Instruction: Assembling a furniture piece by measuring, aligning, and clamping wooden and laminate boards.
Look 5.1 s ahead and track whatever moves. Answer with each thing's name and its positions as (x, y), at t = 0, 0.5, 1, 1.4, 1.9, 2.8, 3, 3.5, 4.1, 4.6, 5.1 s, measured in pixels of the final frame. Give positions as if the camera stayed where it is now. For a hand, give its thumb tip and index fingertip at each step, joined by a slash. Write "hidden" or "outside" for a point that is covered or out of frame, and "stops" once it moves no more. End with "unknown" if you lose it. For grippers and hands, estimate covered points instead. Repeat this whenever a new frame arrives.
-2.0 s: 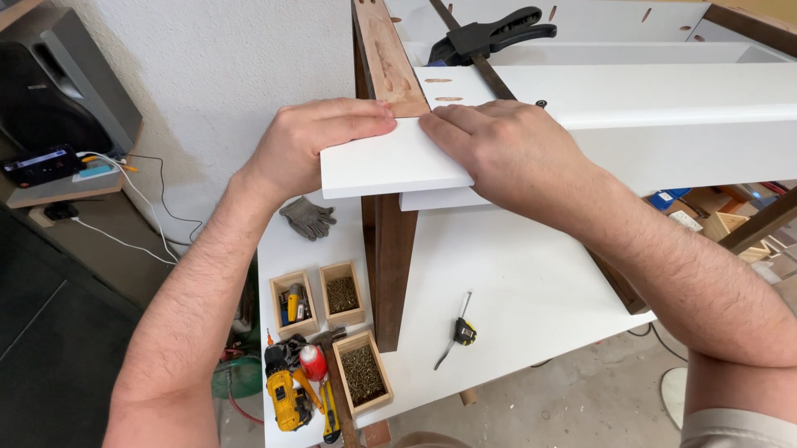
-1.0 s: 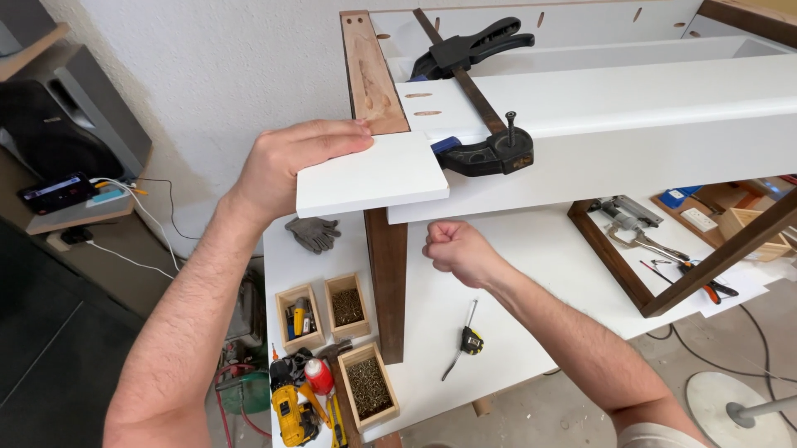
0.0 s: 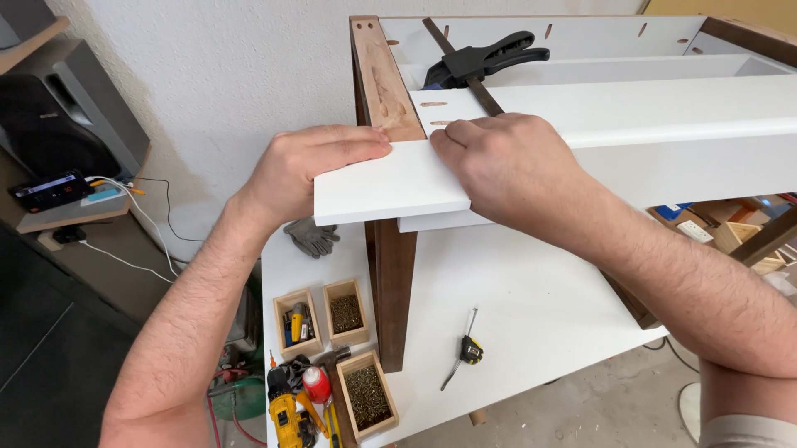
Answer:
small white laminate board: (390, 180) (391, 182) (394, 177) (386, 183) (649, 357) outside outside outside outside outside outside
left hand: (370, 170)/(383, 149) (372, 170)/(386, 150) (373, 163)/(389, 149) (371, 162)/(386, 154) (616, 313)/(633, 308) outside outside outside (794, 179)/outside (790, 178)/outside outside
right hand: (489, 165)/(458, 152) (487, 163)/(448, 138) (496, 163)/(475, 156) (470, 168)/(457, 150) (700, 321)/(666, 303) outside outside outside outside outside outside

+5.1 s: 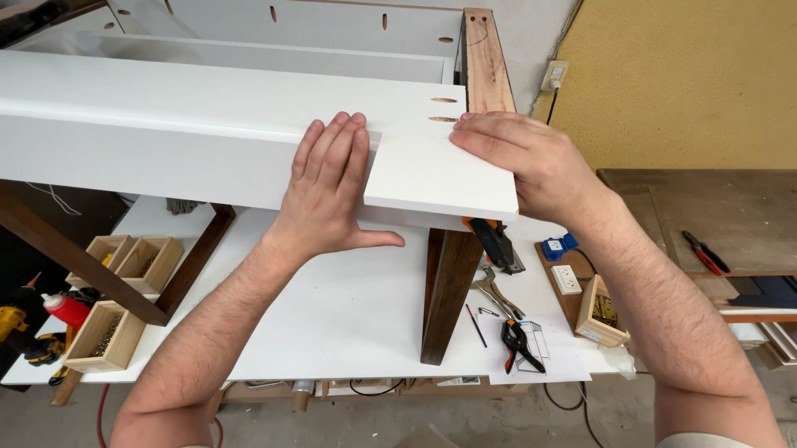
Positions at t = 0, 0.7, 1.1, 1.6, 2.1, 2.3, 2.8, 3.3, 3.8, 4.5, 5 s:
small white laminate board: (442, 174) (370, 401) outside outside outside outside outside outside outside outside outside
left hand: (411, 234)/(371, 132) (334, 385)/(348, 369) outside outside outside outside outside outside outside outside outside
right hand: (462, 170)/(451, 139) (399, 362)/(370, 357) outside outside outside outside outside outside outside outside outside

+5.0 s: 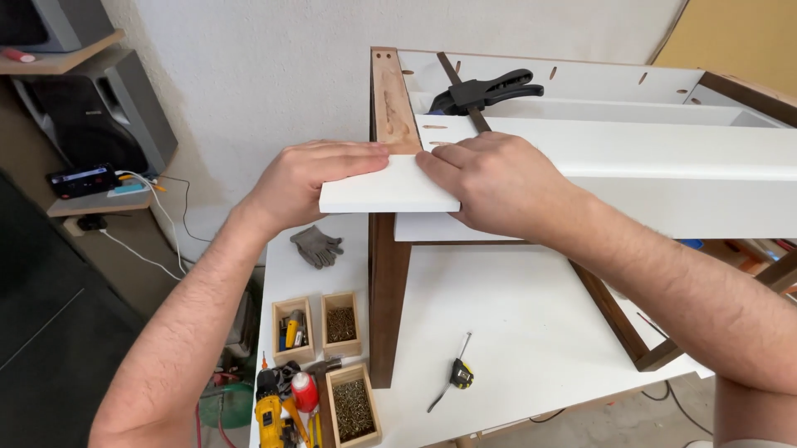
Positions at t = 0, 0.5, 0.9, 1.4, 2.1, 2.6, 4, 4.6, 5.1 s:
small white laminate board: (390, 184) (390, 185) (392, 184) (393, 186) (393, 187) (392, 184) (605, 187) (583, 186) (645, 194)
left hand: (370, 188)/(385, 162) (376, 194)/(391, 159) (376, 191)/(393, 156) (381, 189)/(393, 158) (381, 188)/(392, 159) (382, 187)/(393, 158) (561, 216)/(574, 167) (533, 191)/(542, 167) (593, 187)/(594, 175)
right hand: (443, 183)/(428, 166) (441, 189)/(426, 163) (451, 169)/(433, 159) (457, 170)/(444, 166) (454, 173)/(444, 163) (458, 176)/(444, 163) (633, 186)/(623, 169) (616, 185)/(603, 169) (674, 183)/(668, 173)

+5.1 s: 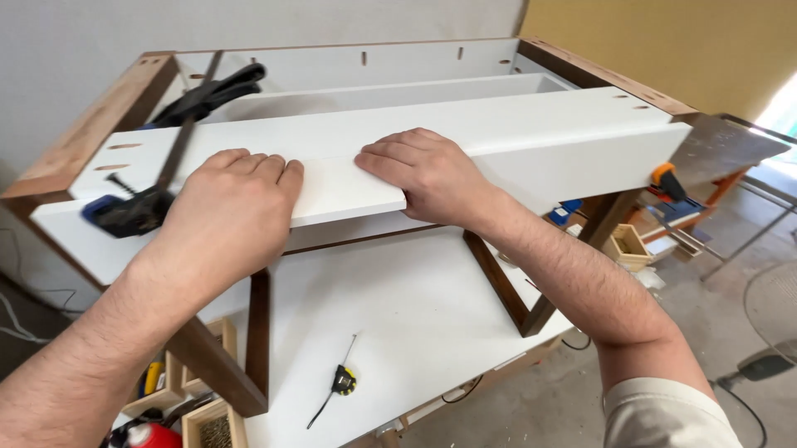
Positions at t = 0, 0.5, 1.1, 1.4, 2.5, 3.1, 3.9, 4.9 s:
small white laminate board: (342, 188) (558, 149) (641, 145) (532, 329) (456, 343) stops
yellow and black tape measure: (344, 381) (344, 381) (344, 381) (344, 381) (344, 381) (338, 381) outside outside
left hand: (271, 191)/(294, 174) (523, 148)/(528, 137) (612, 158)/(624, 123) (505, 349)/(505, 346) outside outside outside/(139, 425) outside
right hand: (380, 171)/(362, 162) (593, 138)/(587, 124) (690, 137)/(674, 124) (557, 329)/(541, 315) (459, 353)/(464, 374) (328, 406)/(336, 363) outside/(137, 421) outside

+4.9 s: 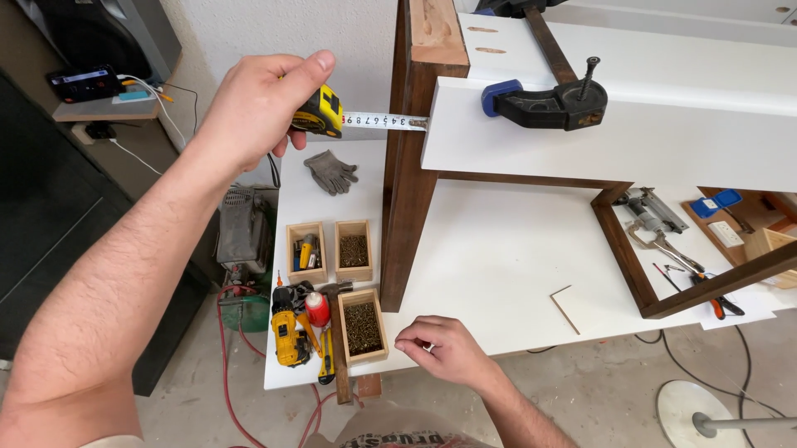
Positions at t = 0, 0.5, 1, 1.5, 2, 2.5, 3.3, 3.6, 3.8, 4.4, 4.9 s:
yellow and black tape measure: (318, 112) (314, 108) (479, 328) outside outside outside outside outside outside outside (690, 301)
left hand: (329, 56)/(314, 111) (328, 52)/(312, 105) (472, 337)/(465, 295) (745, 407)/(735, 363) outside outside outside outside outside outside outside
right hand: (398, 344)/(399, 346) (399, 349)/(400, 349) (482, 370)/(490, 314) (789, 406)/(789, 362) outside outside outside outside outside outside (664, 306)/(673, 289)

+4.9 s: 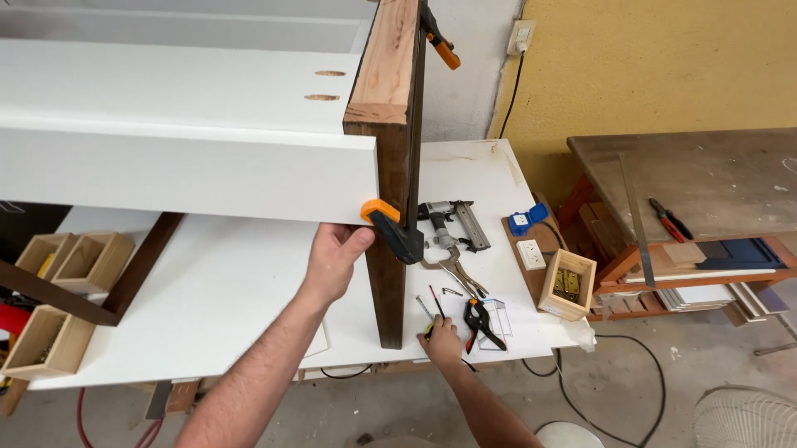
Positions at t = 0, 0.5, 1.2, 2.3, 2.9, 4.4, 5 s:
left hand: (370, 226)/(364, 196) (376, 225)/(381, 220) (375, 246)/(377, 250) (374, 238)/(380, 224) (52, 380)/(75, 362) outside outside
right hand: (418, 334)/(439, 315) (452, 190)/(462, 179) (443, 49)/(454, 49) (431, 48)/(441, 34) (403, 252)/(400, 240) outside outside

